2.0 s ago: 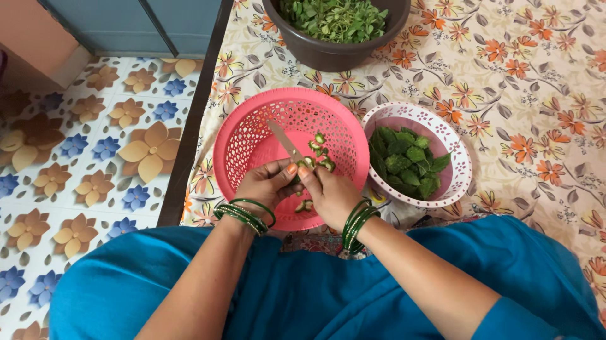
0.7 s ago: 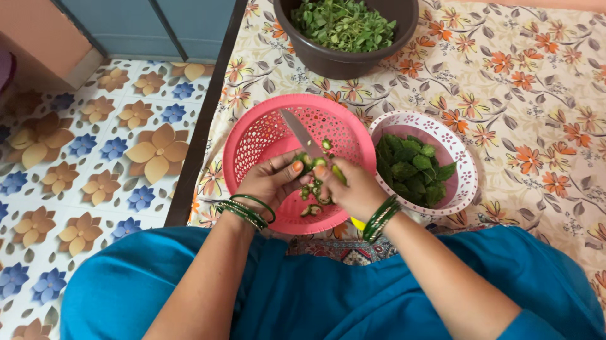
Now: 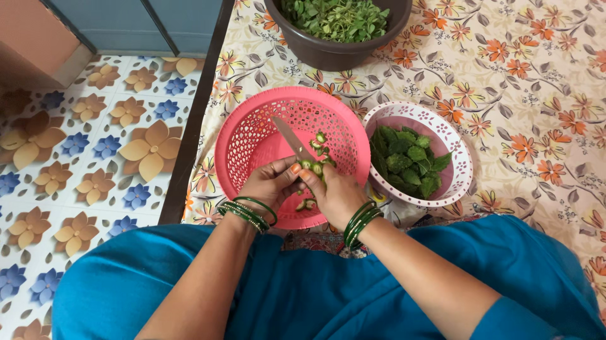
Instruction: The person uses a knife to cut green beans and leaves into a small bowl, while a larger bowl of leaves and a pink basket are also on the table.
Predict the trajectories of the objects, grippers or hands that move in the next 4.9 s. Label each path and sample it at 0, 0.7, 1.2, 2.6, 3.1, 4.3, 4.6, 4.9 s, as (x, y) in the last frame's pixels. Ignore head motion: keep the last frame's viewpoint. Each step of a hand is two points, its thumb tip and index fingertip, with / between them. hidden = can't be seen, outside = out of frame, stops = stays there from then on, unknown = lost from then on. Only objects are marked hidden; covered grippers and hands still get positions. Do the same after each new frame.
knife with yellow-green handle: (308, 158) (316, 158) (302, 159) (322, 151) (310, 155) (305, 155) (299, 157) (299, 158)
small green bitter gourd: (304, 167) (305, 165) (301, 166) (298, 155) (303, 165) (295, 163) stops
left hand: (297, 168)/(305, 161) (297, 165)/(309, 161) (294, 167)/(303, 160) (290, 162)/(299, 151) (295, 167)/(307, 160) (287, 162)/(299, 162) stops
right hand: (302, 172)/(320, 175) (303, 173)/(321, 167) (304, 171)/(313, 185) (313, 165)/(322, 169) (304, 172)/(324, 174) (294, 172)/(317, 175) (296, 168)/(308, 185) (297, 169)/(307, 184)

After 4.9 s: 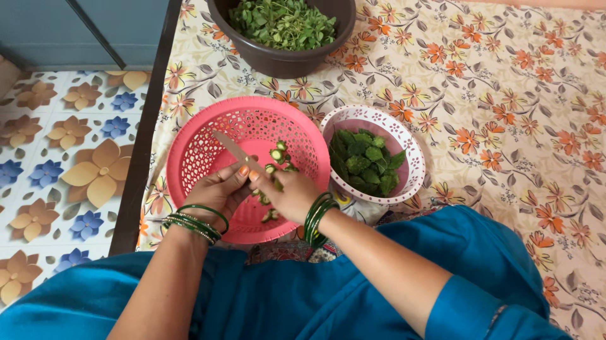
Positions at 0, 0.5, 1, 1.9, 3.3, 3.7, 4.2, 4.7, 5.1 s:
knife with yellow-green handle: (256, 166) (263, 167) (253, 167) (262, 163) (264, 161) (260, 166) (271, 159) (258, 162) (277, 164)
small green bitter gourd: (251, 173) (259, 174) (260, 175) (263, 171) (263, 168) (262, 170) (266, 169) (263, 168) (269, 171)
left hand: (241, 171)/(252, 165) (250, 176)/(261, 175) (250, 174)/(259, 170) (254, 173)/(263, 171) (252, 170)/(260, 167) (252, 170)/(258, 164) (257, 170)/(266, 170) stops
right hand: (254, 178)/(267, 191) (258, 181)/(275, 188) (260, 179)/(261, 194) (260, 178)/(277, 190) (260, 175)/(275, 179) (262, 174)/(261, 186) (265, 176)/(275, 171) (264, 174)/(268, 189) (268, 182)/(282, 181)

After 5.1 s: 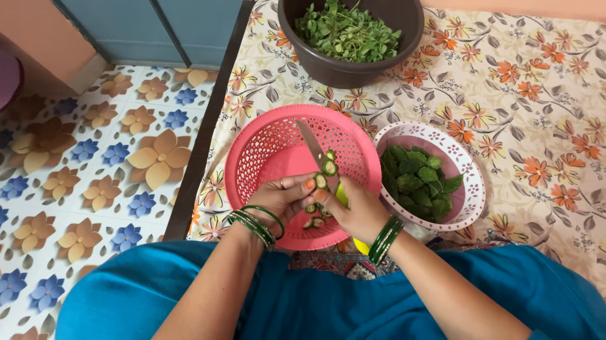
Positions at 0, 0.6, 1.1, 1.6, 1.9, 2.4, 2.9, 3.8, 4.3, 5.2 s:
knife with yellow-green handle: (329, 176) (312, 174) (332, 173) (318, 170) (323, 171) (329, 169) (315, 169) (318, 172) (328, 172) (357, 168)
right hand: (319, 193)/(331, 193) (317, 190)/(325, 198) (323, 186)/(331, 183) (321, 187)/(328, 193) (328, 179)/(329, 202) (324, 184)/(329, 184) (324, 184)/(326, 196) (323, 184)/(319, 198) (323, 186)/(326, 180) (342, 178)/(367, 181)

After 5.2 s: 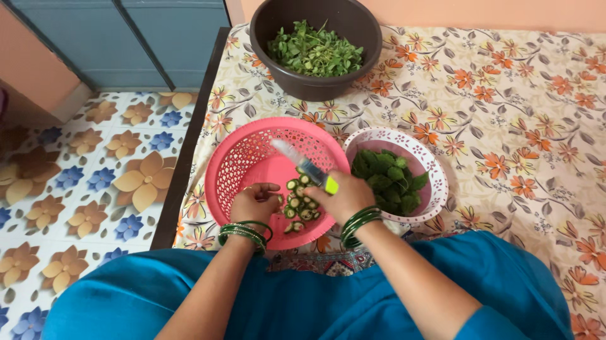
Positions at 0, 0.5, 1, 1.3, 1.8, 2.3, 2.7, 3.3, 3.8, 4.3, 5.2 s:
knife with yellow-green handle: (321, 178) (429, 144) (421, 158) (425, 150) (410, 158) (393, 155) (428, 163) (297, 177) (283, 186) (300, 187) (291, 183)
small green bitter gourd: hidden hidden hidden (374, 152) (383, 158) (372, 157) (360, 158) (282, 191) (276, 195) (283, 195) (277, 191)
left hand: (279, 196)/(279, 188) (380, 168)/(375, 155) (377, 188)/(373, 183) (384, 164)/(377, 155) (389, 155)/(393, 152) (385, 155)/(381, 154) (369, 168)/(368, 150) (283, 186)/(290, 180) (279, 190)/(284, 184) (282, 195)/(289, 186) (273, 194)/(282, 181)
right hand: (307, 188)/(332, 189) (407, 154)/(418, 162) (410, 159)/(423, 162) (419, 156)/(417, 162) (408, 157)/(402, 172) (400, 161)/(392, 167) (415, 162)/(429, 178) (289, 187)/(303, 188) (288, 193)/(297, 207) (292, 195)/(304, 196) (291, 197)/(300, 201)

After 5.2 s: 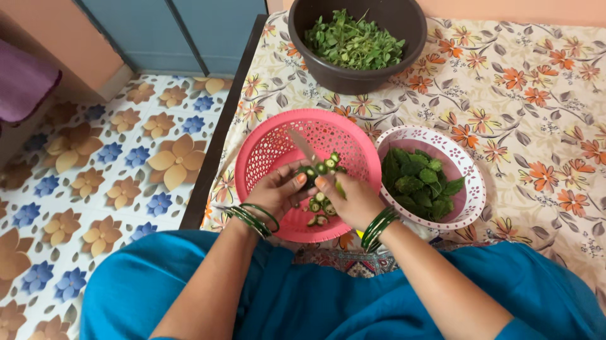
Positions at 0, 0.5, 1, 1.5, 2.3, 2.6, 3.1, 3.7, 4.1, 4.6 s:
knife with yellow-green handle: (321, 169) (323, 171) (314, 174) (316, 170) (332, 166) (349, 163) (334, 174) (315, 168) (328, 165) (325, 168)
small green bitter gourd: (306, 177) (310, 181) (311, 181) (314, 176) (299, 172) (306, 171) (318, 178) (316, 178) (313, 171) (319, 181)
right hand: (319, 184)/(329, 188) (314, 190)/(332, 186) (315, 188)/(326, 194) (319, 181)/(325, 192) (324, 174)/(334, 174) (336, 171)/(353, 170) (319, 186)/(332, 174) (316, 184)/(332, 197) (321, 182)/(328, 183) (318, 186)/(333, 184)

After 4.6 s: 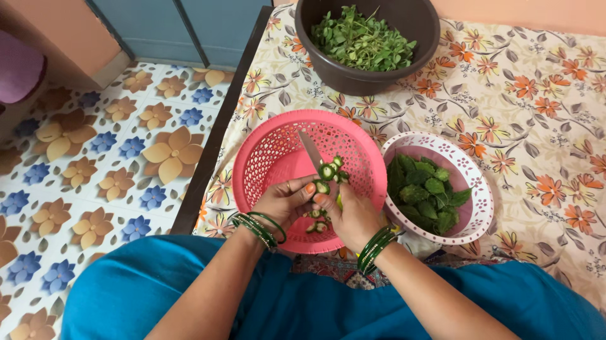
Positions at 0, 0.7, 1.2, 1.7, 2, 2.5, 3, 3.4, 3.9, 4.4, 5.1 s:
knife with yellow-green handle: (327, 177) (340, 175) (330, 175) (322, 176) (337, 173) (344, 178) (335, 178) (322, 175) (343, 178) (345, 178) (321, 177)
small green bitter gourd: (319, 189) (324, 185) (325, 190) (323, 185) (313, 179) (324, 182) (324, 183) (322, 183) (325, 183) (331, 189) (324, 176)
left hand: (311, 189)/(322, 179) (313, 188)/(324, 174) (314, 191)/(327, 186) (310, 183)/(322, 175) (300, 173)/(308, 166) (315, 187)/(328, 174) (316, 190)/(328, 179) (314, 188)/(326, 183) (311, 181)/(324, 170) (319, 188)/(333, 187) (316, 184)/(326, 175)
right hand: (319, 196)/(334, 193) (326, 194)/(347, 190) (322, 198)/(340, 196) (323, 191)/(334, 199) (343, 180)/(353, 186) (323, 197)/(344, 185) (323, 193)/(340, 191) (322, 193)/(333, 207) (329, 195)/(344, 193) (323, 201)/(351, 188) (325, 192)/(330, 205)

